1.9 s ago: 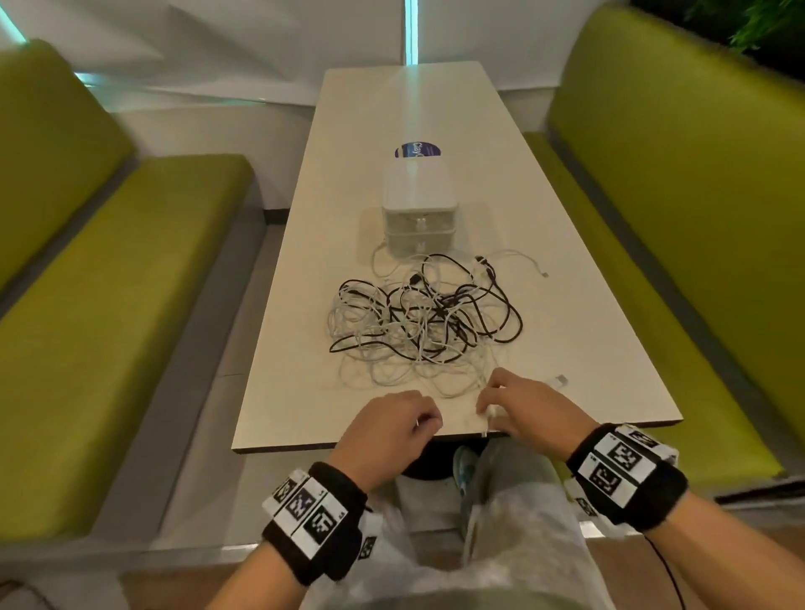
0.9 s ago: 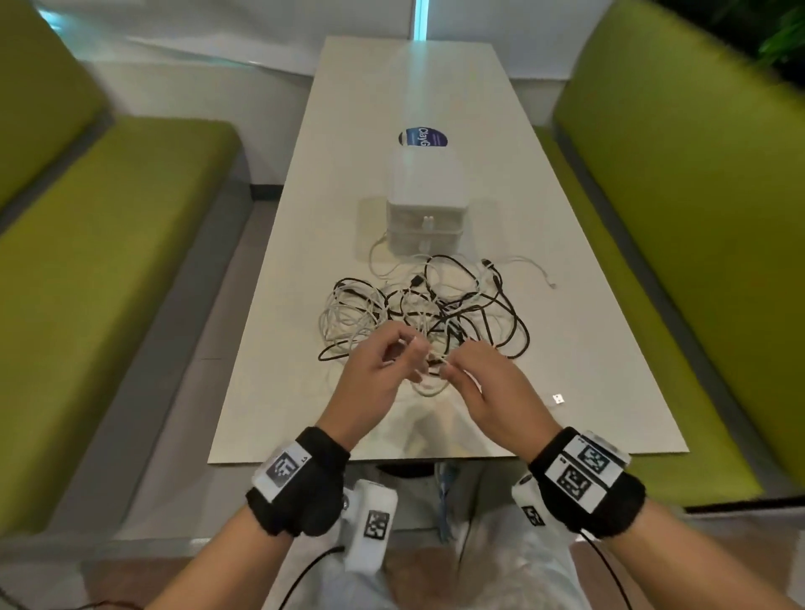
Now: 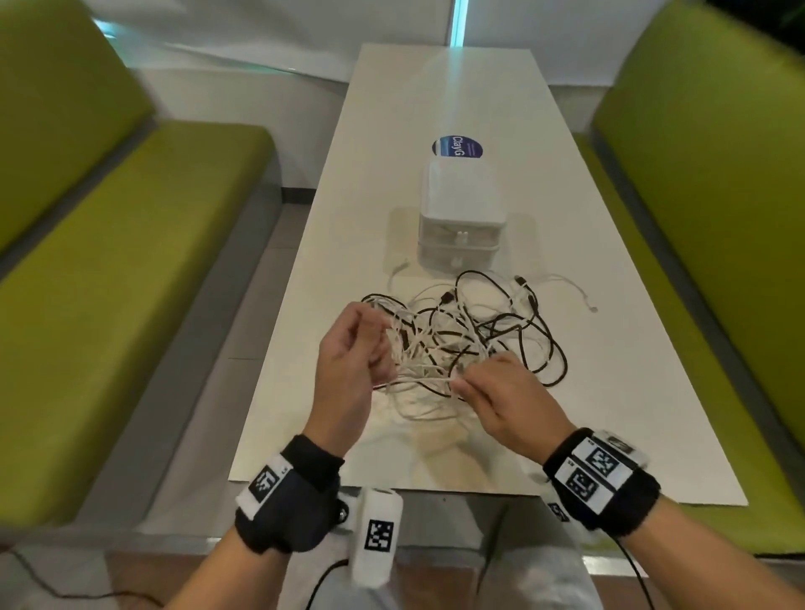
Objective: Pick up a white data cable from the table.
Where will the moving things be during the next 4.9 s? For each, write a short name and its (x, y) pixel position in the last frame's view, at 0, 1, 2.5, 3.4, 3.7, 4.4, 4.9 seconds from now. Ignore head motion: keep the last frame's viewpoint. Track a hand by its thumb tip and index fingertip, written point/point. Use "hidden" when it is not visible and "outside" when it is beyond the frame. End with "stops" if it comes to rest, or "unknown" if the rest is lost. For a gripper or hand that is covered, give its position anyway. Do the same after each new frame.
white data cable: (419, 380) (446, 351) (405, 313) (423, 310) (437, 315) (435, 307) (407, 309)
left hand: (379, 307)/(389, 333) (459, 347)/(425, 358) (389, 290)/(379, 286) (419, 300)/(415, 285) (435, 304)/(416, 322) (437, 302)/(421, 315) (383, 283)/(386, 264)
right hand: (454, 376)/(471, 398) (452, 363)/(472, 374) (428, 324)/(447, 335) (432, 319)/(448, 331) (437, 321)/(452, 333) (437, 312)/(451, 326) (442, 317)/(458, 332)

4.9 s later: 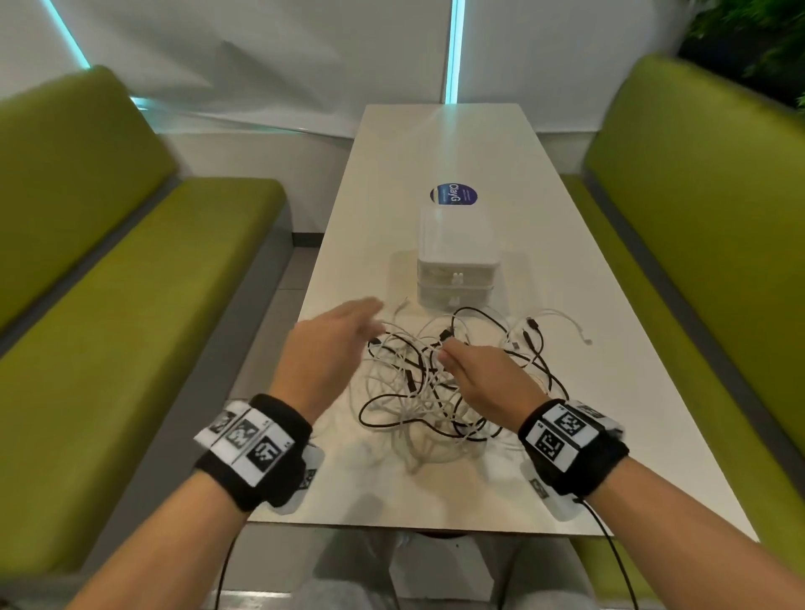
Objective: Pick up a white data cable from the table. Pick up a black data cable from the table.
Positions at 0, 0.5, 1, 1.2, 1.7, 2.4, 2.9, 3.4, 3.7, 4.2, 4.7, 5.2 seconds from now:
white data cable: (405, 348) (406, 354) (419, 410) (419, 416) (354, 434) (393, 391) (311, 407) (366, 379) (405, 327) (499, 365) (491, 355) (424, 471)
white data cable: hidden hidden hidden hidden (620, 497) hidden hidden hidden hidden (563, 460) (516, 362) (455, 376)
left hand: (382, 324)/(385, 307) (377, 314)/(374, 335) (424, 349)/(420, 369) (421, 348)/(422, 375) (417, 309)/(397, 370) (379, 296)/(359, 356) (319, 286)/(308, 348) (316, 288)/(310, 348) (424, 318)/(383, 360) (522, 363)/(474, 403) (512, 353)/(514, 340) (456, 350)/(453, 381)
right hand: (438, 354)/(455, 368) (448, 359)/(465, 376) (460, 467)/(436, 464) (444, 411)/(436, 411) (349, 492)/(362, 486) (397, 374)/(383, 362) (332, 404)/(319, 399) (383, 356)/(415, 376) (486, 389)/(457, 386) (563, 481)/(573, 472) (481, 370)/(487, 367) (460, 377)/(467, 387)

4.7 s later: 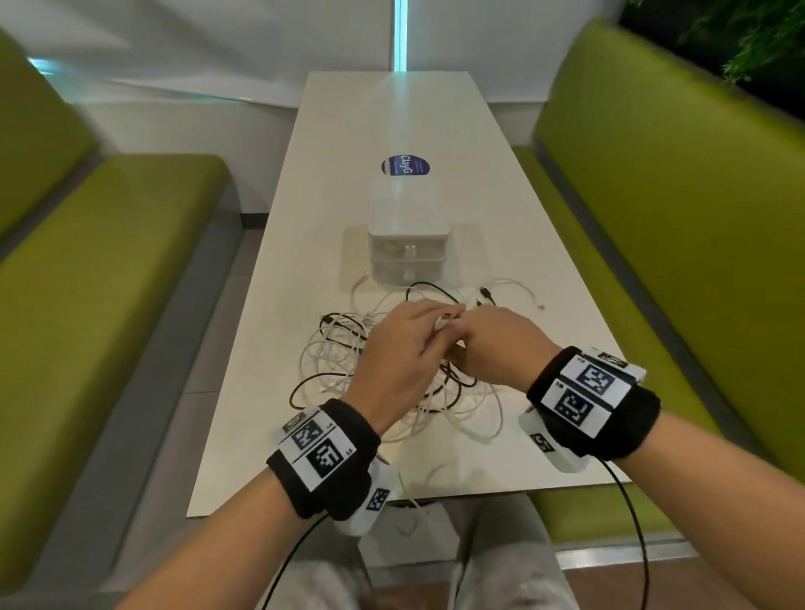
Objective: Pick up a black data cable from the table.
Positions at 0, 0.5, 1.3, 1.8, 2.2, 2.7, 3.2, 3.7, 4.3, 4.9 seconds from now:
white data cable: (440, 325) (378, 446) (331, 436) (226, 390) (360, 321) (247, 271) (365, 313) (315, 288) (246, 386) (265, 283)
white data cable: (463, 330) (397, 346) (329, 314) (266, 339) (357, 316) (305, 302) (368, 307) (335, 314) (290, 305) (304, 304)
left hand: (460, 321)/(463, 308) (404, 322)/(403, 354) (341, 280)/(377, 318) (248, 224)/(270, 282) (375, 312)/(371, 317) (248, 262)/(263, 274) (377, 303)/(373, 264) (306, 283)/(323, 261) (261, 264)/(274, 241) (285, 250)/(313, 270)
right hand: (433, 341)/(440, 337) (409, 349)/(417, 358) (337, 366)/(360, 383) (369, 328)/(414, 346) (377, 325)/(386, 347) (388, 322)/(419, 346) (375, 331)/(385, 348) (386, 330)/(400, 351) (380, 318)/(394, 341) (388, 335)/(409, 354)

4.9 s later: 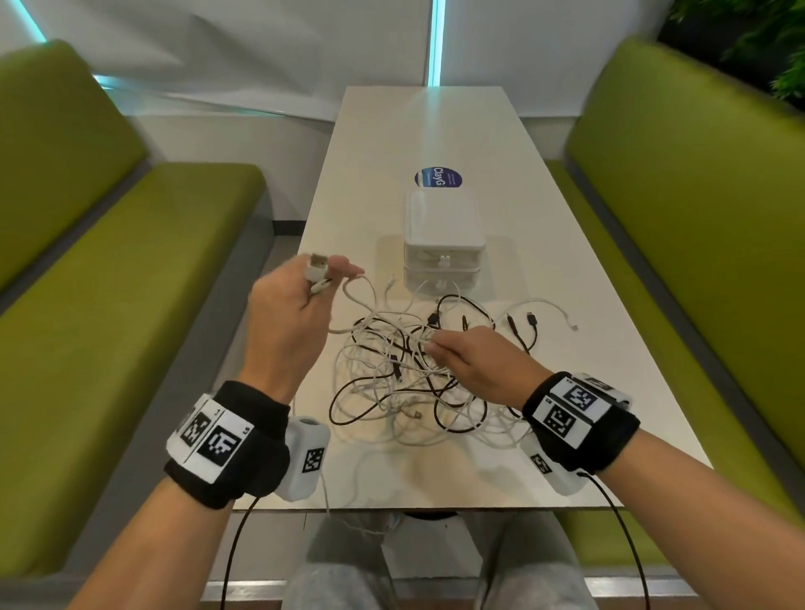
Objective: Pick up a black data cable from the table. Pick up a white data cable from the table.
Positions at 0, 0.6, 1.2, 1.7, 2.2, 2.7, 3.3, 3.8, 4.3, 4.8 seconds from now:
white data cable: (318, 287) (400, 316) (380, 304) (335, 396) (405, 326) (416, 332) (300, 384) (407, 338) (333, 458) (342, 485)
white data cable: (365, 308) (433, 327) (404, 294) (392, 296) (418, 320) (428, 334) (362, 274) (416, 327) (387, 305) (391, 448)
left hand: (340, 256)/(362, 277) (410, 298)/(401, 322) (387, 295)/(392, 253) (372, 272)/(377, 294) (399, 327)/(434, 305) (403, 330)/(414, 334) (324, 268)/(347, 267) (398, 335)/(439, 295) (367, 297)/(373, 308) (434, 342)/(442, 382)
right hand: (427, 343)/(446, 363) (425, 327)/(435, 348) (417, 328)/(434, 348) (433, 323)/(451, 348) (419, 329)/(429, 345) (416, 338)/(411, 346) (428, 315)/(434, 341) (411, 342)/(413, 351) (428, 327)/(448, 347) (422, 491)/(413, 482)

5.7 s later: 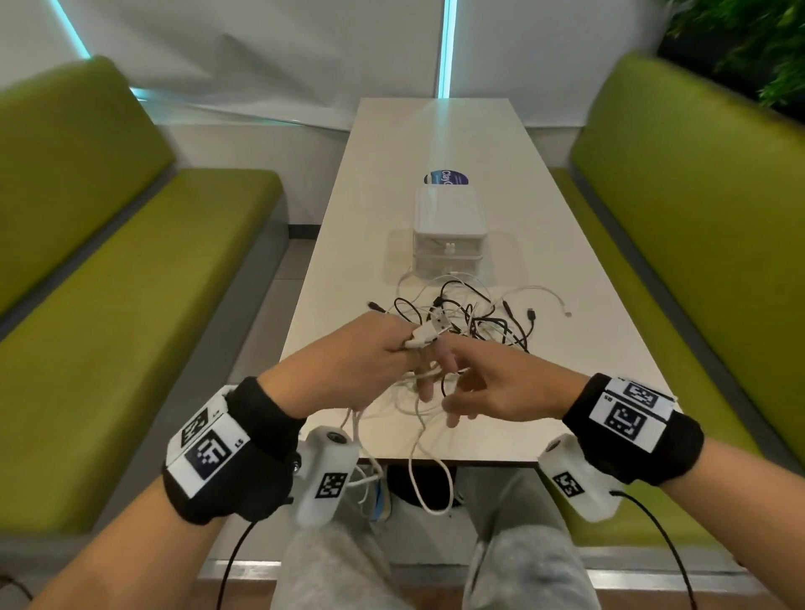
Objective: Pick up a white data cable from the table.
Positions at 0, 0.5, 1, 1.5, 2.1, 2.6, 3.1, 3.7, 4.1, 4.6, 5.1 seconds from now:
white data cable: (358, 434) (363, 427) (361, 427) (375, 415) (387, 398) (375, 388) (377, 396) (384, 397) (398, 379) (384, 296) (399, 359)
white data cable: (418, 440) (421, 465) (385, 496) (402, 431) (415, 398) (398, 392) (397, 404) (407, 392) (410, 379) (395, 290) (411, 373)
white data cable: hidden hidden hidden hidden (422, 378) (417, 354) (429, 278) (426, 288) (404, 313) (421, 324) (399, 329)
left hand: (448, 342)/(451, 378) (425, 288)/(422, 346) (418, 279)/(421, 333) (424, 277)/(432, 324) (431, 284)/(416, 345) (408, 284)/(406, 336) (430, 302)/(432, 325) (430, 296)/(440, 314) (405, 277)/(412, 309) (425, 276)/(448, 308) (391, 248)/(384, 305)
right hand: (442, 401)/(426, 378) (460, 406)/(402, 401) (427, 469)/(411, 477) (405, 472)/(408, 481) (415, 382)/(432, 387) (412, 363)/(415, 368) (436, 271)/(437, 281) (438, 318)/(415, 295) (405, 332)/(403, 344) (396, 344)/(398, 359) (408, 337)/(422, 358)

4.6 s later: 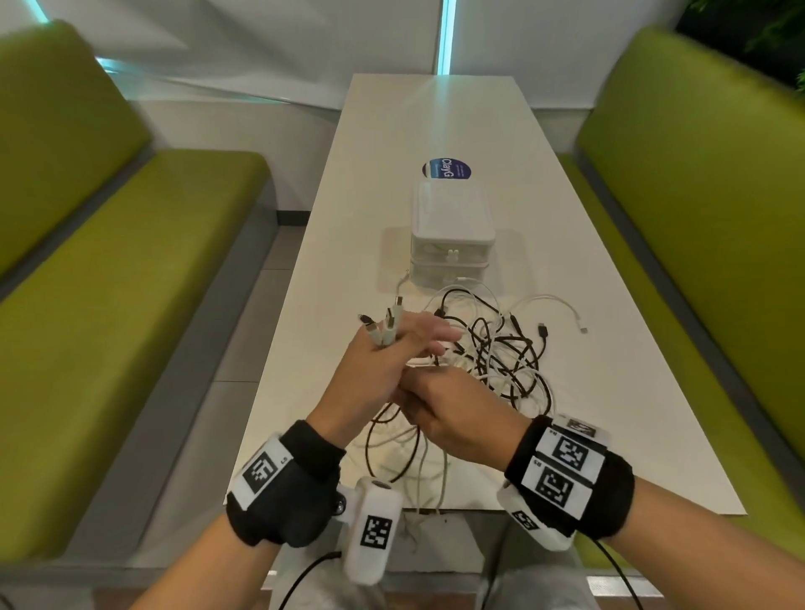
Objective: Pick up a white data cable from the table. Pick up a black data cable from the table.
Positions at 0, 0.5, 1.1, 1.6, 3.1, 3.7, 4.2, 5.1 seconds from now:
white data cable: (377, 335) (395, 422) (340, 401) (332, 458) (359, 460) (355, 450) (361, 454) (319, 414)
white data cable: (390, 327) (410, 441) (348, 426) (347, 458) (410, 364) (409, 366) (400, 347) (324, 306)
white data cable: (421, 366) (395, 374) (368, 348) (410, 359) (415, 388) (420, 358) (419, 360) (378, 317)
left hand: (428, 313)/(454, 348) (386, 278)/(377, 350) (323, 242)/(329, 303) (398, 363)/(396, 378) (397, 357)/(399, 374) (402, 361)/(433, 329) (383, 342)/(400, 347) (310, 307)/(343, 310)
right hand: (392, 389)/(394, 404) (406, 378)/(422, 400) (405, 360)/(450, 376) (416, 363)/(443, 384) (416, 371)/(414, 374) (422, 368)/(431, 376) (422, 361)/(438, 377) (426, 359)/(445, 375)

